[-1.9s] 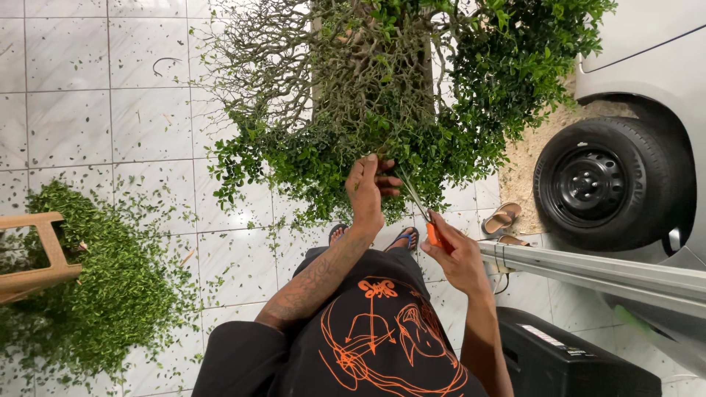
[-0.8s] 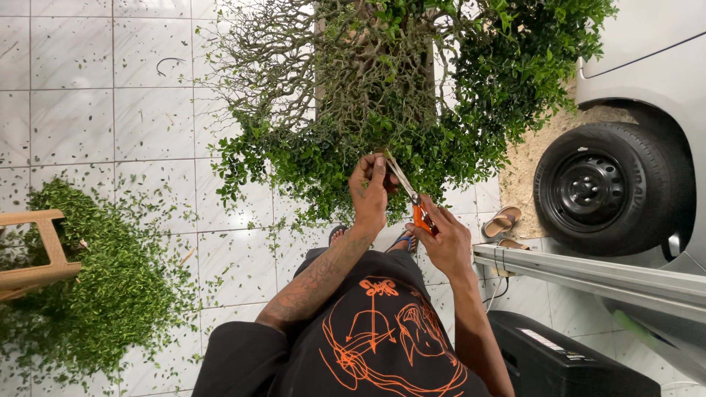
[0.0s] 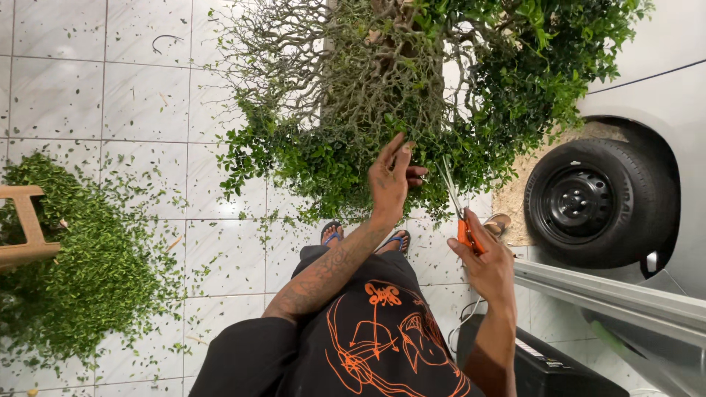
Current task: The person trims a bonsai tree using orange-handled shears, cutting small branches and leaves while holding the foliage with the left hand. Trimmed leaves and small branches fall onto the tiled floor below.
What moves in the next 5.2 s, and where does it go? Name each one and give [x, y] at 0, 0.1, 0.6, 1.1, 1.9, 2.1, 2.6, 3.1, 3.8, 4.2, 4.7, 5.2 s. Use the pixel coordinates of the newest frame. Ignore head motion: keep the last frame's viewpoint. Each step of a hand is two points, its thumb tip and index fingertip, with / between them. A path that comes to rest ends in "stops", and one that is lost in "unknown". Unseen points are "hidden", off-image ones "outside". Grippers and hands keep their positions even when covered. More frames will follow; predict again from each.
orange-handled shears: [461, 215] [461, 215] [442, 186] [440, 176] [469, 210] [469, 212] [454, 186] [442, 164] [441, 179] [441, 178] [439, 177] [440, 161]
left hand: [407, 147]/[402, 138] [408, 147]/[405, 133] [420, 157]/[420, 136] [402, 136]/[399, 124] [411, 118]/[412, 123] [410, 120]/[411, 125] [403, 125]/[406, 126] [411, 119]/[403, 115] [430, 129]/[426, 107] [427, 131]/[425, 108] [425, 140]/[427, 108] [428, 140]/[427, 106]
right hand: [450, 241]/[466, 211] [450, 243]/[464, 209] [432, 210]/[449, 184] [430, 202]/[448, 175] [459, 239]/[474, 205] [461, 239]/[474, 208] [444, 210]/[462, 185] [438, 187]/[451, 160] [437, 180]/[447, 148] [443, 182]/[444, 154] [442, 182]/[445, 152] [451, 176]/[448, 149]

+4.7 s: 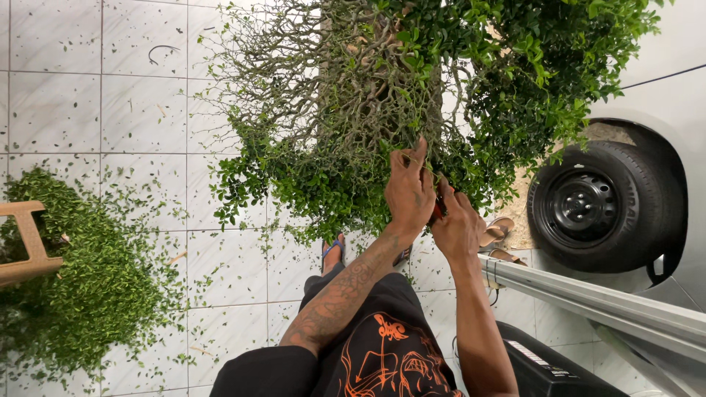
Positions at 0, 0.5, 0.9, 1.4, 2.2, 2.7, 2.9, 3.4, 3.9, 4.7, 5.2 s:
orange-handled shears: [437, 203] [438, 187] [438, 187] [440, 197] [436, 204] [435, 200] [434, 195] [435, 193] [436, 188] [435, 200] [437, 190]
right hand: [440, 208]/[443, 178] [450, 202]/[445, 176] [447, 197]/[441, 171] [436, 212]/[437, 186] [429, 212]/[429, 194] [423, 185]/[422, 181] [421, 189]/[417, 184] [431, 203]/[430, 187] [432, 196]/[434, 181] [423, 205]/[430, 187] [426, 202]/[435, 182]

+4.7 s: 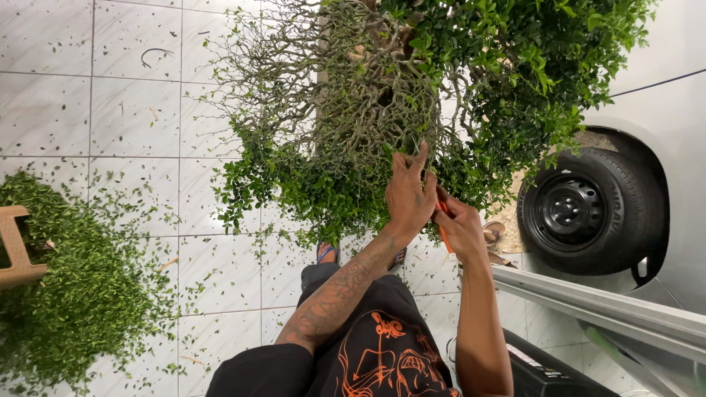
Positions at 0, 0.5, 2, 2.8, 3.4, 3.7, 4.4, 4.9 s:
orange-handled shears: [439, 202] [440, 193] [441, 197] [449, 224] [465, 272] [467, 279] [491, 304] [482, 280]
left hand: [427, 172]/[424, 141] [426, 172]/[424, 142] [428, 171]/[424, 142] [414, 217]/[423, 202] [406, 254]/[409, 239] [435, 259]/[446, 243] [435, 250]/[446, 228] [428, 257]/[432, 244]
right hand: [428, 207]/[433, 189] [429, 204]/[438, 185] [429, 207]/[434, 184] [436, 246]/[452, 221] [455, 294]/[465, 262] [465, 302]/[470, 274] [488, 325]/[493, 294] [477, 302]/[484, 272]

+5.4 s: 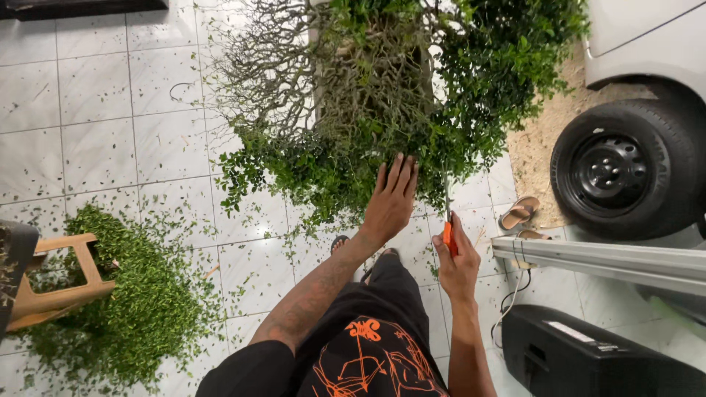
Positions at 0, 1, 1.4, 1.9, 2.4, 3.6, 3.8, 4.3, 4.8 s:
orange-handled shears: [448, 219] [437, 192] [444, 186] [429, 175] [434, 181] [435, 176] [434, 173] [440, 177] [426, 185]
left hand: [411, 193]/[418, 166] [397, 152]/[381, 148] [400, 150]/[394, 147] [397, 152]/[387, 145] [394, 153]/[383, 145] stops
right hand: [436, 238]/[454, 215] [433, 213]/[442, 188] [439, 210]/[449, 181] [427, 199]/[435, 169] [428, 205]/[438, 177] [439, 197]/[442, 171] [437, 192]/[442, 168] [437, 202]/[447, 172] [422, 210]/[431, 182]

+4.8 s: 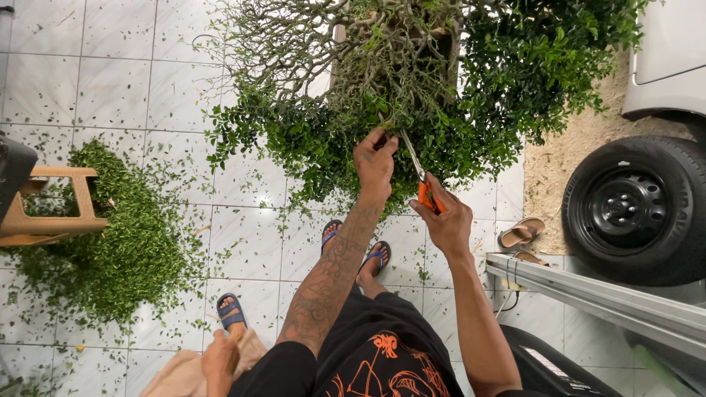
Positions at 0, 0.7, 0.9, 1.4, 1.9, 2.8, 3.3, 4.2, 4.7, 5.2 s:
orange-handled shears: [422, 178] [427, 176] [425, 175] [422, 171] [426, 175] [429, 164] [423, 158] [425, 155] [434, 148] [440, 146]
right hand: [413, 203]/[428, 176] [416, 202]/[434, 175] [416, 200]/[432, 171] [415, 199]/[431, 170] [411, 199]/[431, 172] [430, 187]/[437, 158] [419, 184]/[431, 155] [423, 178]/[431, 152] [436, 170]/[442, 147] [436, 171]/[442, 147]

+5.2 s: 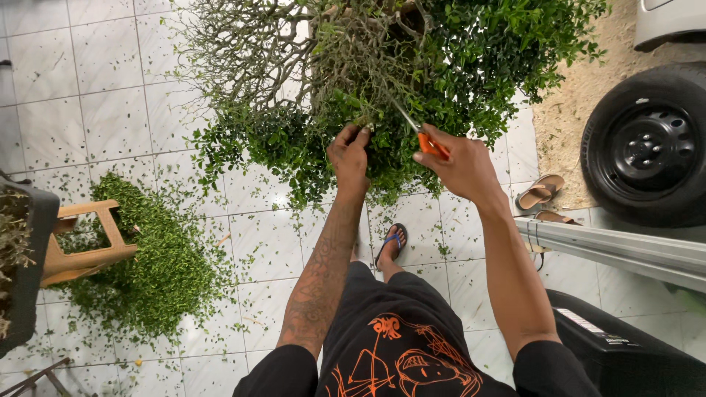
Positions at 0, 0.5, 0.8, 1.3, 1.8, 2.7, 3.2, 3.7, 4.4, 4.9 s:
orange-handled shears: [420, 131] [414, 168] [414, 164] [418, 148] [417, 142] [413, 169] [406, 165] [405, 165] [405, 167] [417, 174]
left hand: [372, 123]/[364, 123] [364, 126]/[360, 122] [363, 128]/[360, 123] [362, 127]/[354, 125] [360, 125]/[353, 123] [369, 132]/[366, 131] [368, 134]/[370, 131] [365, 133]/[367, 131] [367, 133]/[370, 135] [366, 135]/[367, 141]
right hand: [420, 158]/[423, 132] [406, 195]/[419, 166] [423, 176]/[412, 168] [431, 154]/[418, 154] [430, 151]/[423, 146] [406, 197]/[420, 164] [402, 193]/[410, 158] [399, 194]/[407, 162] [404, 194]/[410, 163] [418, 197]/[422, 174]

